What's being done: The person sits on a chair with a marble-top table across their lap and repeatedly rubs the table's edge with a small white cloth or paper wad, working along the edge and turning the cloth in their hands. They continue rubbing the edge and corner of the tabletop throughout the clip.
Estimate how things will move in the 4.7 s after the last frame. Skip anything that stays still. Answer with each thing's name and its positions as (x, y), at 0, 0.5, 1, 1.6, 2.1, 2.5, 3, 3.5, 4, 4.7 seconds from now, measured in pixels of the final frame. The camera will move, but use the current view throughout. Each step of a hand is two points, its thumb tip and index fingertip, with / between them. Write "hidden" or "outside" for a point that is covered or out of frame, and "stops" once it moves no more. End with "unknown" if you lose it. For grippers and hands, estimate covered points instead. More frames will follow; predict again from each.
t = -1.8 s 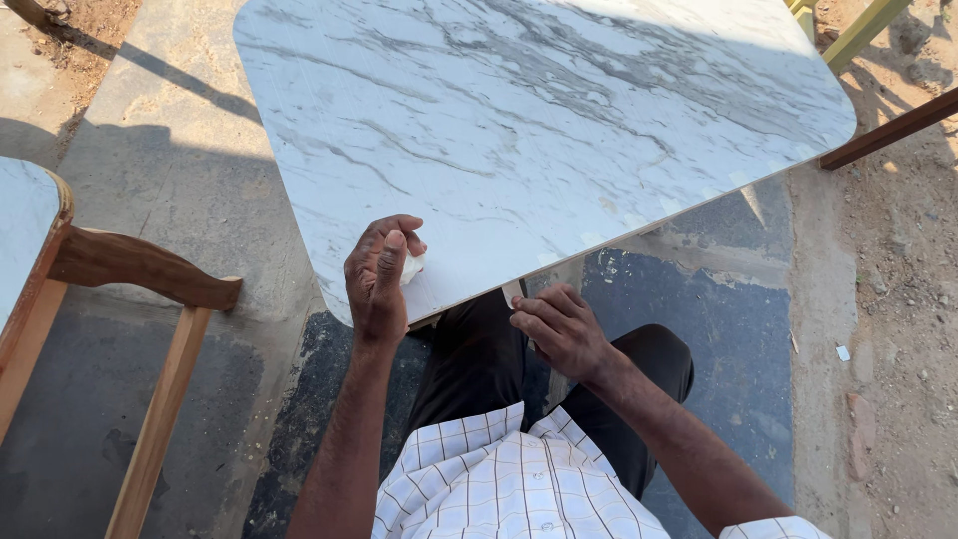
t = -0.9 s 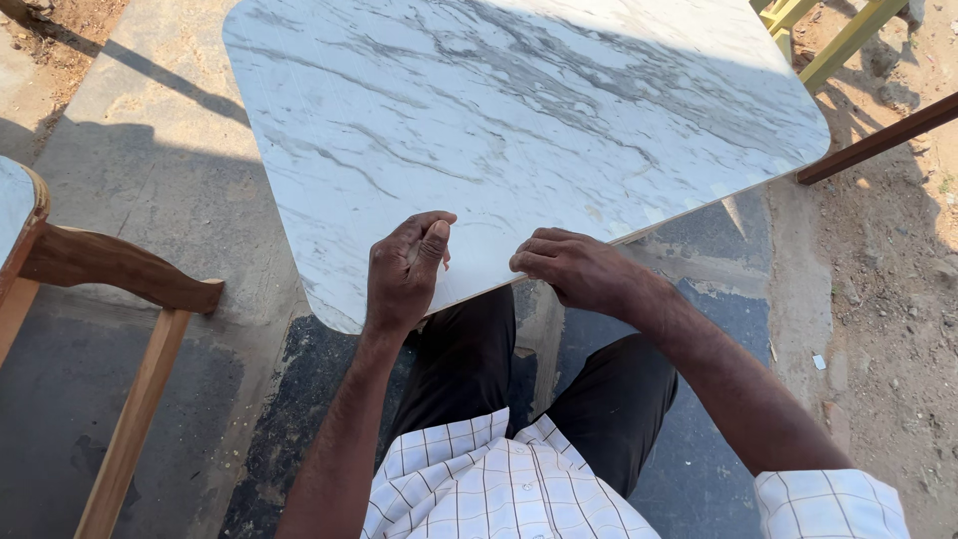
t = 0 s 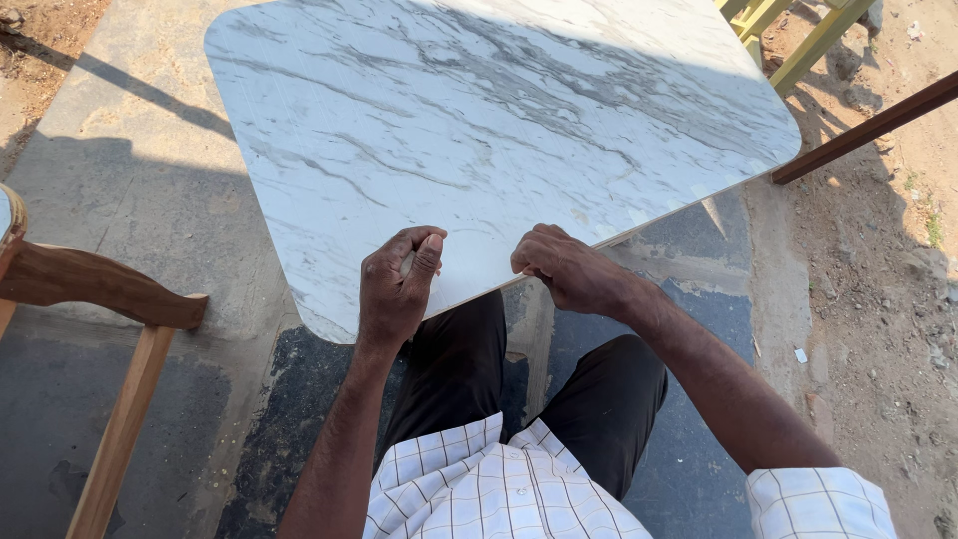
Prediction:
crumpled white wad: (409, 264) (414, 257) (419, 249) (451, 240) (457, 257) (443, 268) (453, 267) (444, 247) (491, 254) (499, 224)
left hand: (439, 236)/(444, 234) (438, 237)/(444, 237) (423, 280)/(419, 212) (496, 236)/(465, 228) (468, 220)/(461, 249) (475, 245)/(471, 249) (485, 248)/(475, 242) (475, 230)/(461, 227) (512, 285)/(464, 215) (499, 178)/(499, 216)
right hand: (536, 273)/(520, 273) (535, 289)/(522, 264) (488, 359)/(478, 338) (555, 259)/(537, 243) (553, 268)/(533, 258) (566, 272)/(553, 260) (572, 266)/(548, 245) (563, 261)/(552, 244) (535, 354)/(515, 340) (583, 240)/(564, 230)

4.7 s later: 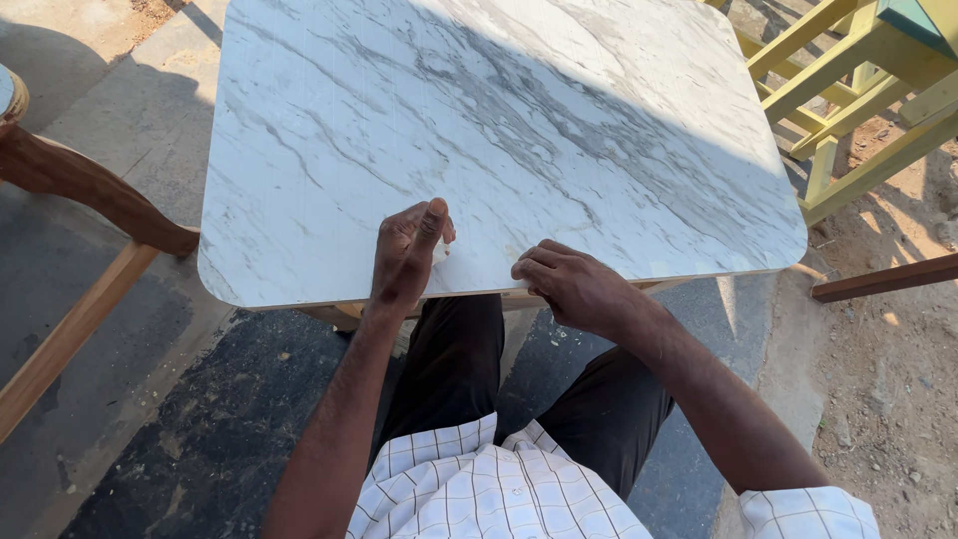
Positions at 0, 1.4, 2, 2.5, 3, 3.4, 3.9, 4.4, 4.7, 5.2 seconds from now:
crumpled white wad: (439, 250) (438, 219) (461, 264) (481, 263) (472, 199) (478, 202) (473, 213) (451, 247) (473, 237) (506, 252)
left hand: (445, 203)/(447, 243) (459, 197)/(471, 198) (451, 304)/(475, 228) (490, 228)/(500, 242) (491, 200)/(504, 184) (504, 188)/(512, 179) (500, 202)/(509, 197) (477, 226)/(485, 232) (473, 272)/(484, 201) (548, 264)/(529, 254)
right hand: (534, 294)/(516, 278) (553, 277)/(537, 259) (505, 400)/(486, 371) (572, 284)/(560, 258) (587, 253)/(580, 240) (599, 236)/(590, 225) (595, 271)/(581, 238) (589, 307)/(577, 298) (523, 380)/(512, 351) (612, 298)/(609, 272)

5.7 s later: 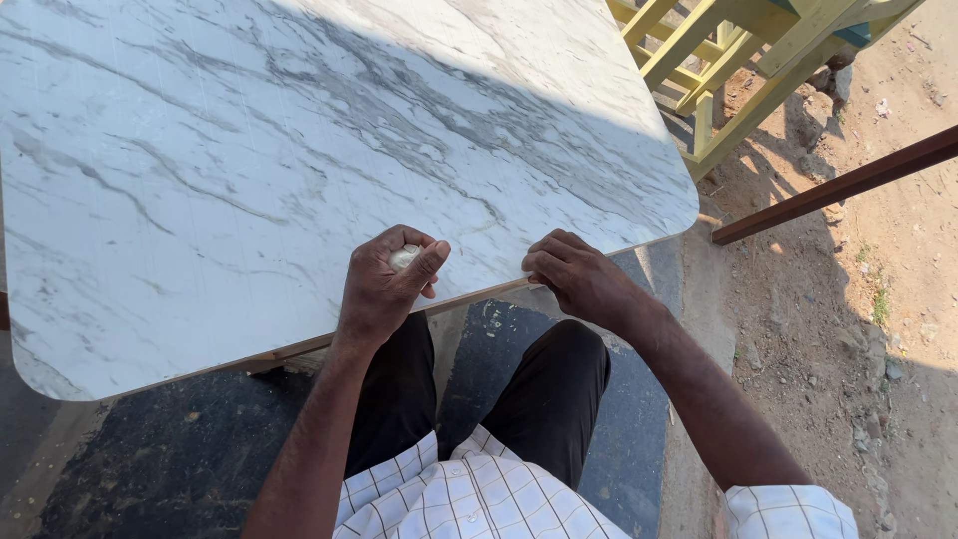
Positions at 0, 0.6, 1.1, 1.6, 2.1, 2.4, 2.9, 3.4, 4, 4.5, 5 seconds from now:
crumpled white wad: (406, 259) (418, 279) (418, 250) (423, 258) (427, 266) (429, 270) (436, 259) (432, 258) (424, 272) (418, 284) (417, 284)
left hand: (439, 250)/(438, 256) (424, 235)/(431, 269) (429, 250)/(438, 219) (465, 253)/(473, 248) (468, 253)/(468, 250) (468, 253)/(468, 251) (451, 276)/(444, 217) (444, 272)/(435, 220) (441, 250)/(438, 287) (422, 231)/(420, 282) (418, 230)/(420, 282)
right hand: (532, 280)/(524, 270) (550, 275)/(537, 247) (485, 357)/(469, 348) (576, 273)/(577, 242) (579, 260)/(579, 236) (574, 261)/(573, 250) (575, 297)/(575, 304) (530, 344)/(523, 323) (603, 278)/(608, 246) (596, 269)/(591, 255) (605, 261)/(594, 254)

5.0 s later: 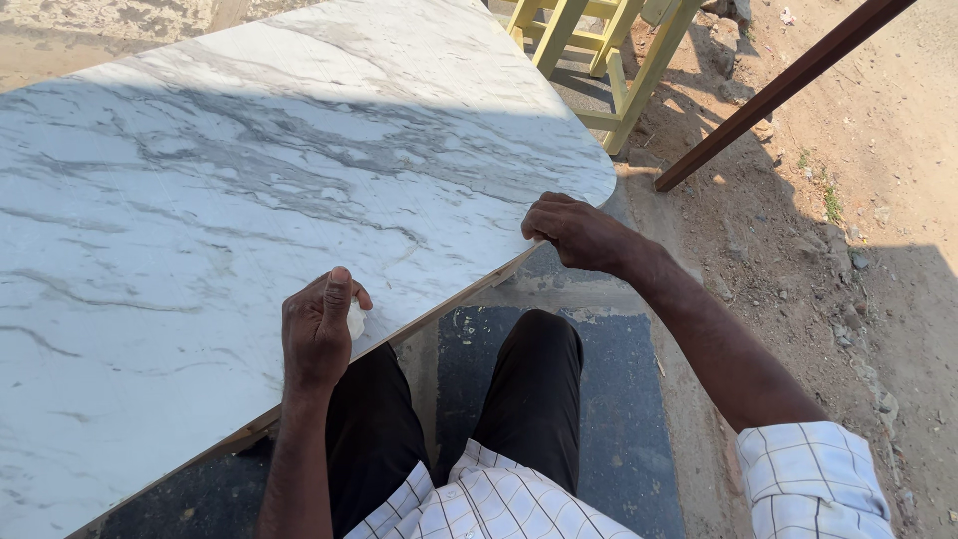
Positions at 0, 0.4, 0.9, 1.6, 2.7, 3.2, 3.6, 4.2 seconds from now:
crumpled white wad: (353, 319) (352, 318) (371, 300) stops
left hand: (335, 267)/(359, 315) (335, 270)/(366, 299) (393, 330)/(376, 252) (411, 275)/(408, 294) stops
right hand: (543, 238)/(530, 235) (544, 256)/(545, 253) (474, 352)/(465, 339) (528, 264)/(532, 240) (529, 261)/(533, 241) (537, 263)/(547, 252) (538, 264)/(545, 257) (520, 303)/(511, 303)

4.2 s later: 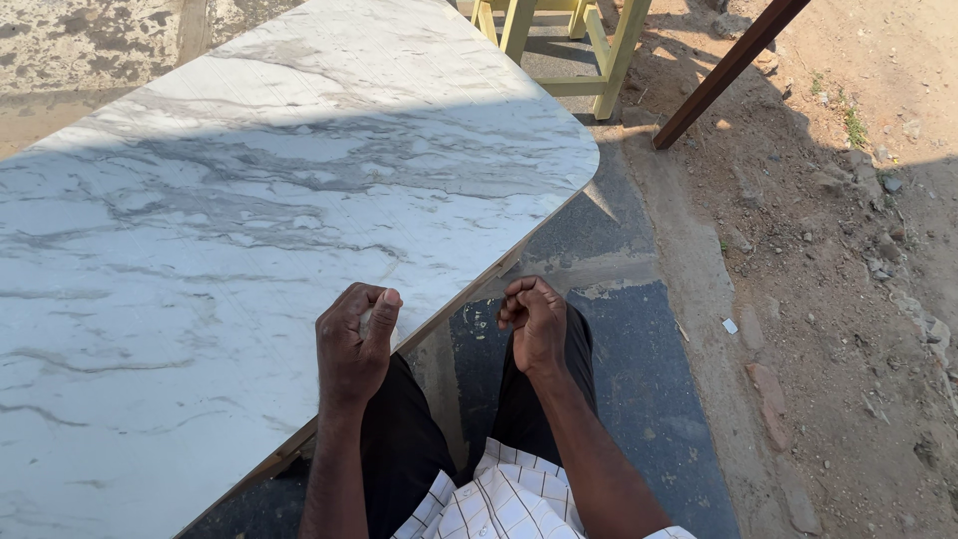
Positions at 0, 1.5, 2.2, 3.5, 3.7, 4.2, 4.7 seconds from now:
crumpled white wad: (367, 320) (370, 322) (372, 321) (454, 343) (425, 353) (437, 339) (453, 358)
left hand: (396, 292)/(398, 306) (398, 291)/(402, 305) (399, 290)/(401, 304) (443, 323)/(425, 272) (416, 337)/(424, 284) (413, 326)/(440, 305) (462, 343)/(472, 317)
right hand: (520, 291)/(511, 292) (509, 267)/(510, 258) (513, 272)/(511, 258) (458, 361)/(472, 311) (482, 374)/(496, 290) (468, 413)/(491, 317) (514, 334)/(517, 287)

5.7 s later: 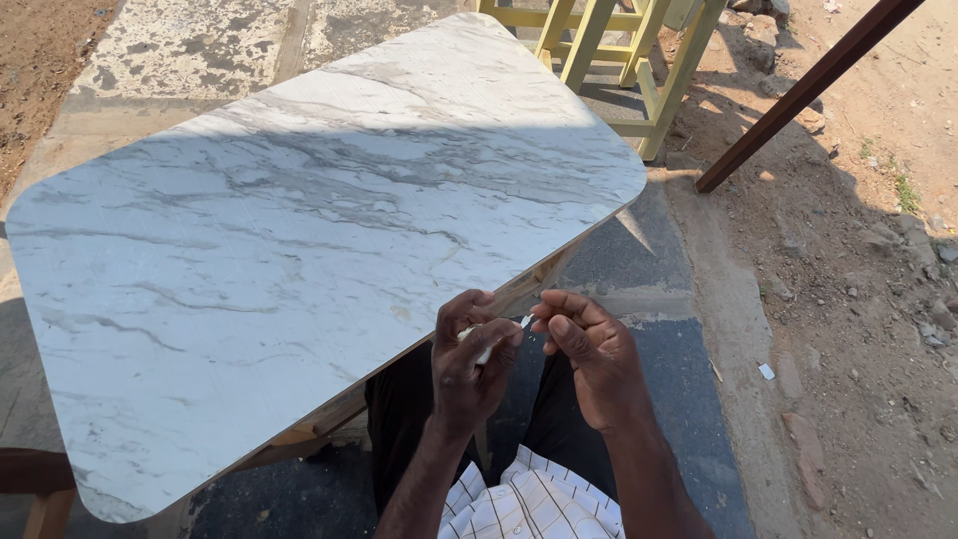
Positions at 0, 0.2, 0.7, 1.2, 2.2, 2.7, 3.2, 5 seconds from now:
marble-top wooden table: (314, 232) (314, 232) (314, 232) (343, 222) (279, 216) stops
crumpled white wad: (476, 344) (484, 348) (483, 340) (324, 433) (138, 438) (382, 306) (392, 292) (465, 304)
left hand: (522, 335)/(516, 327) (513, 343)/(504, 317) (455, 310)/(488, 299) (265, 416)/(302, 408) (87, 381)/(127, 394) (408, 275)/(405, 287) (414, 263)/(409, 279) (445, 274)/(473, 270)
right hand: (557, 323)/(546, 299) (548, 331)/(541, 326) (485, 366)/(499, 335) (652, 152)/(651, 160) (605, 303)/(620, 276) (543, 325)/(520, 307) (565, 323)/(532, 316) (575, 329)/(563, 299)

